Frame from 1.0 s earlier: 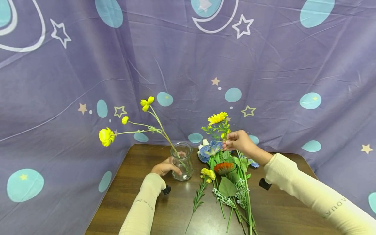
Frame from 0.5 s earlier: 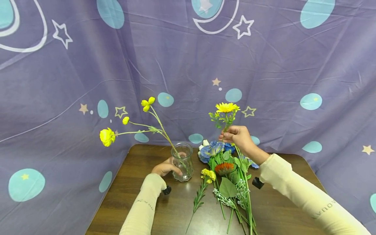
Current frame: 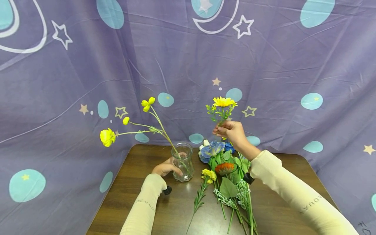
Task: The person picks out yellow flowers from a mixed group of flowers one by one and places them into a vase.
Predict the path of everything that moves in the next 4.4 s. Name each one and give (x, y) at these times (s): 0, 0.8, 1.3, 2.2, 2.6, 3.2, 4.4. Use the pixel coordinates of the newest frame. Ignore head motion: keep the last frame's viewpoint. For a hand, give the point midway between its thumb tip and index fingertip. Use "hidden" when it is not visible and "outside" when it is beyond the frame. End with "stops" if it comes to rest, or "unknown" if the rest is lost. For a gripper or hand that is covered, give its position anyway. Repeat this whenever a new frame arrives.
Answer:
yellow sunflower with leafy sprigs: (223, 112) (208, 112) (200, 112) (189, 117) (188, 121) (186, 126) (181, 132)
right hand: (213, 127) (200, 127) (193, 126) (185, 130) (185, 134) (182, 139) (178, 146)

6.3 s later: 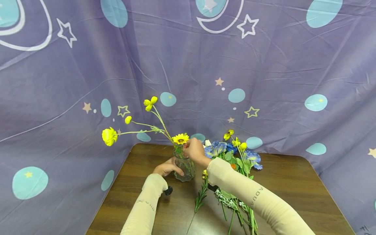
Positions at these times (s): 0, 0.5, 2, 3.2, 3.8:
right hand: (181, 150) (181, 152) (193, 153) (195, 201) (194, 214)

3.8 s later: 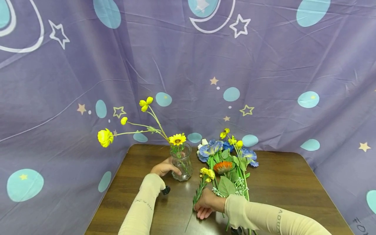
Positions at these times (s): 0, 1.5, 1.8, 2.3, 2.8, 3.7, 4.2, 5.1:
pale yellow carnation: (200, 189) (200, 188) (200, 188) (200, 186) (199, 184) (209, 154) (212, 143) (213, 121)
right hand: (191, 212) (187, 212) (187, 212) (188, 211) (189, 208) (199, 178) (202, 164) (200, 142)

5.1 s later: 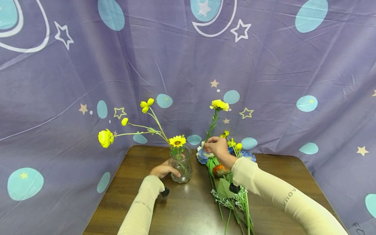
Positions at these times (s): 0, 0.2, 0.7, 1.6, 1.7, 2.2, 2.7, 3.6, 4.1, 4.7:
pale yellow carnation: (213, 123) (211, 122) (208, 117) (195, 123) (194, 125) (186, 130) (186, 132) (189, 134) (181, 137) (175, 139)
right hand: (200, 143) (198, 141) (193, 136) (182, 144) (181, 145) (179, 152) (180, 153) (181, 154) (177, 155) (177, 156)

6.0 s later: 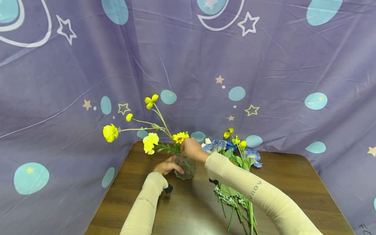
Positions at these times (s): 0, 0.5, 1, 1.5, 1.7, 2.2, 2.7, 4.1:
right hand: (177, 155) (173, 153) (173, 154) (181, 154) (180, 154) (183, 152) (181, 154) (202, 145)

